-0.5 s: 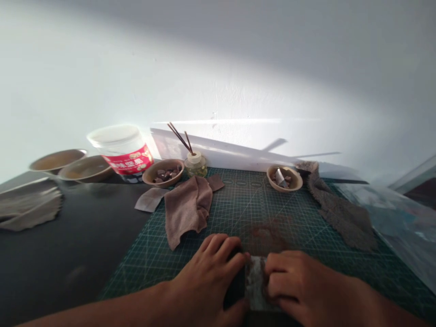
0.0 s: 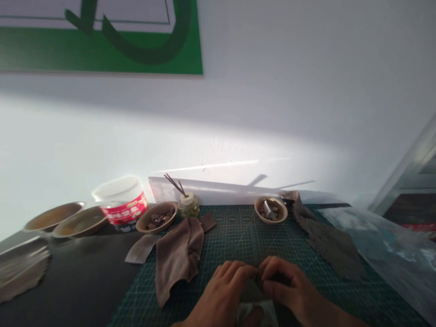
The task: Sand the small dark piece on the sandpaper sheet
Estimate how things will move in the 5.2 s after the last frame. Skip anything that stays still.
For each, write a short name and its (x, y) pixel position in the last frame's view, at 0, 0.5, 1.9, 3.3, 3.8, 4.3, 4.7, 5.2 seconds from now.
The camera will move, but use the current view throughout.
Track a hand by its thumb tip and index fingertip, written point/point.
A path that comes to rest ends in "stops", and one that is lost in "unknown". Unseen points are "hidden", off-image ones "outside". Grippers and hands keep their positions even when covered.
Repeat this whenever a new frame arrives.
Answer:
small dark piece: (258, 278) (268, 266) (267, 274) (267, 283) (263, 273) (258, 321) hidden hidden
left hand: (248, 314)/(259, 281) (263, 273)/(267, 260) (263, 279)/(263, 283) (263, 267)/(268, 280) (250, 248)/(254, 246) (250, 240)/(246, 234) (252, 256)/(247, 245) (247, 295)/(238, 276)
right hand: (263, 290)/(267, 291) (275, 266)/(274, 273) (276, 274)/(279, 278) (274, 291)/(278, 290) (269, 275)/(272, 278) outside (262, 302)/(259, 291) (257, 320)/(250, 295)

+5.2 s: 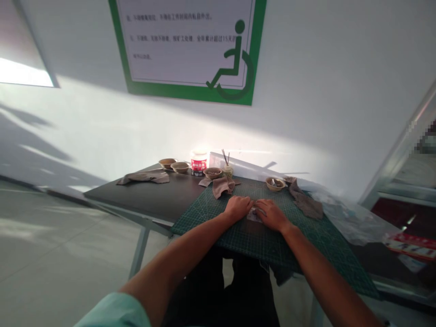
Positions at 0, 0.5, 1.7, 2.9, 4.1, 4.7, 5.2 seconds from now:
left hand: (251, 205)/(248, 200) (251, 206)/(249, 201) (247, 216)/(252, 207) (243, 219)/(250, 209) (244, 217)/(251, 212) (245, 217)/(251, 208) (244, 213)/(249, 208)
right hand: (255, 212)/(253, 205) (254, 215)/(251, 207) (256, 215)/(251, 211) (257, 218)/(256, 218) (256, 217)/(258, 218) (259, 212)/(257, 213) (258, 214)/(258, 214)

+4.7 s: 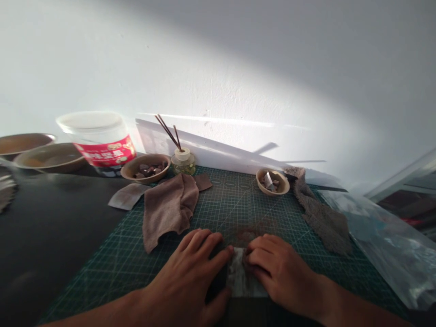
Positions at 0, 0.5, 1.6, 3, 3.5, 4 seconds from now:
small dark piece: hidden hidden hidden (241, 263) (254, 265) hidden
right hand: (252, 271)/(250, 277) (252, 276)/(253, 284) (254, 275)/(254, 286) (252, 267)/(252, 278) (254, 269)/(255, 280) (251, 276)/(253, 285)

